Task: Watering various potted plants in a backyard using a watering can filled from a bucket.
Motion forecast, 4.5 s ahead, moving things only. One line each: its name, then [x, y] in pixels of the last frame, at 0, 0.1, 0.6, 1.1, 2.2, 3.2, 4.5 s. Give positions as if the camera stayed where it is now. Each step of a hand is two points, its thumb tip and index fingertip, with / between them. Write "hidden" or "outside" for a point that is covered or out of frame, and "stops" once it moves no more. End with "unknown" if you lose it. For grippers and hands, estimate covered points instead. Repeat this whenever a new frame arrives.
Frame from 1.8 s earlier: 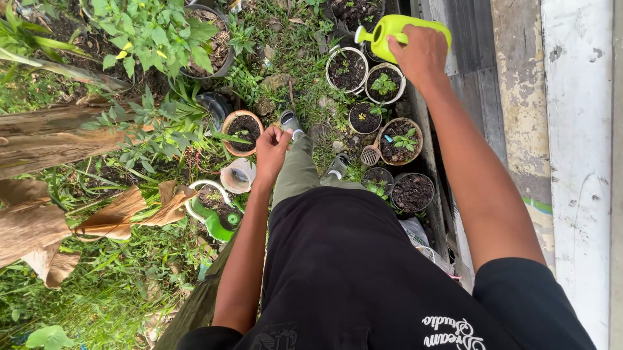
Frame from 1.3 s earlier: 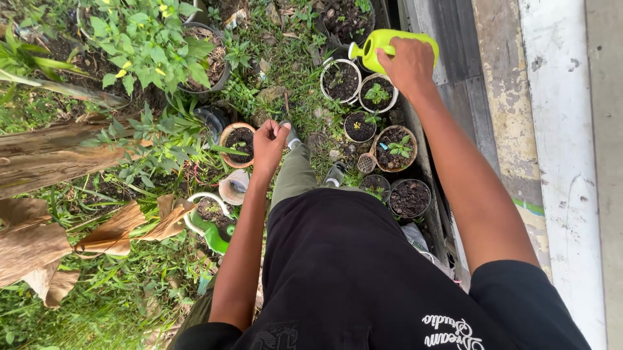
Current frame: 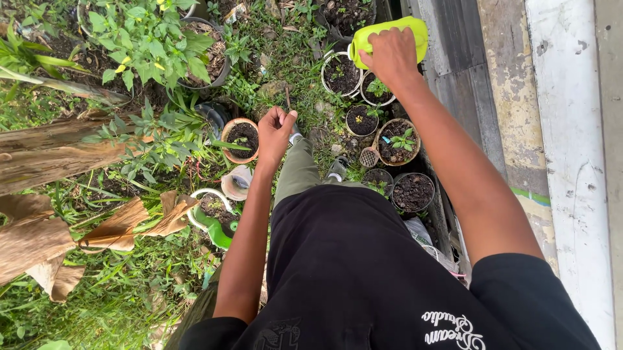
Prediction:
lime green watering can: [391, 41] [388, 40] [389, 26] [395, 32] [383, 30] [363, 35] [367, 32]
left hand: [294, 112]/[283, 124] [294, 114]/[283, 124] [295, 117]/[285, 127] [297, 115]/[287, 126] [281, 103]/[270, 115] [252, 55]/[238, 64] [264, 57]/[250, 65]
right hand: [360, 53]/[375, 46] [355, 53]/[370, 47] [356, 43]/[372, 36] [362, 47]/[376, 40] [363, 17]/[380, 12] outside/[378, 9] [360, 14]/[380, 19]

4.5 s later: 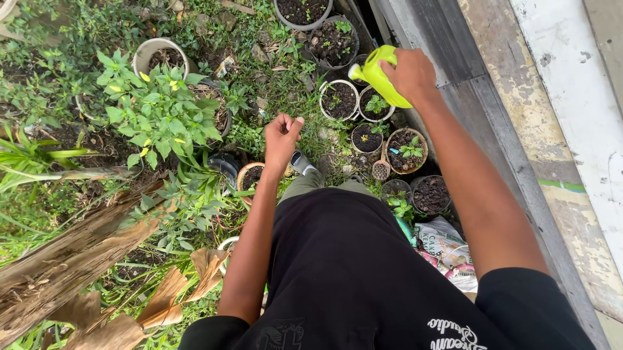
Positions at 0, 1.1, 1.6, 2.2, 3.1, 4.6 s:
lime green watering can: [387, 76] [390, 77] [393, 69] [393, 65] [414, 99] [473, 143]
left hand: [301, 120]/[290, 131] [310, 118]/[299, 129] [309, 121]/[297, 132] [305, 116]/[294, 127] [326, 89]/[319, 101] [420, 141]/[426, 125]
right hand: [380, 63]/[397, 62] [380, 76]/[393, 69] [374, 94]/[383, 84] [372, 87]/[384, 78] [458, 97]/[448, 108] [514, 125]/[499, 132]

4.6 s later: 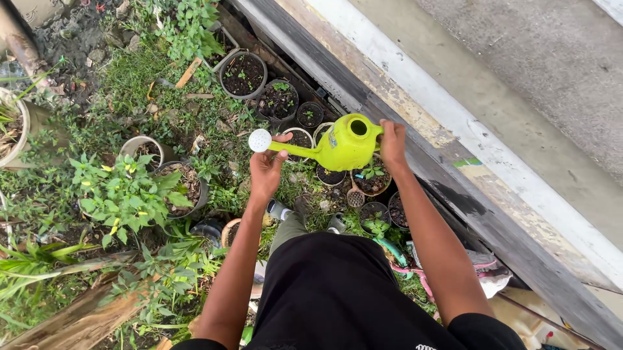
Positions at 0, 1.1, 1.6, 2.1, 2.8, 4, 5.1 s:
lime green watering can: [347, 143] [361, 161] [363, 167] [376, 161] [380, 155] [467, 287] outside
left hand: [286, 152]/[285, 138] [310, 183]/[310, 173] [326, 187]/[329, 178] [337, 168]/[345, 159] [341, 156]/[348, 149] [439, 290]/[445, 289] outside
right hand: [385, 120]/[381, 129] [393, 125]/[385, 140] [395, 130]/[388, 141] [417, 149]/[410, 143] [421, 167]/[423, 161] [443, 290]/[458, 294] outside

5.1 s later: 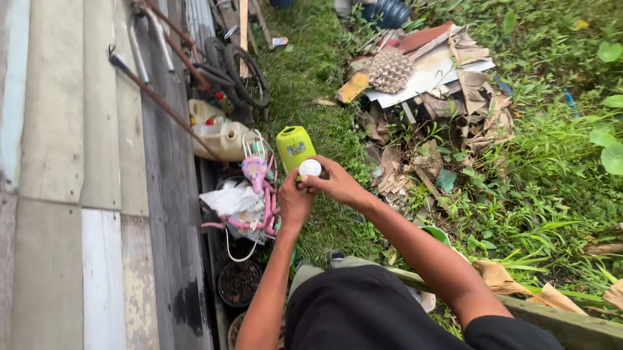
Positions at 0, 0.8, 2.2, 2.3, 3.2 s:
lime green watering can: [296, 150] [313, 105] outside outside outside
left hand: [312, 183]/[305, 170] [315, 151]/[313, 133] [305, 41]/[302, 35] [292, 31]/[290, 24] outside
right hand: [305, 175]/[303, 164] [318, 139]/[317, 128] [348, 19]/[347, 15] [334, 10]/[334, 7] outside

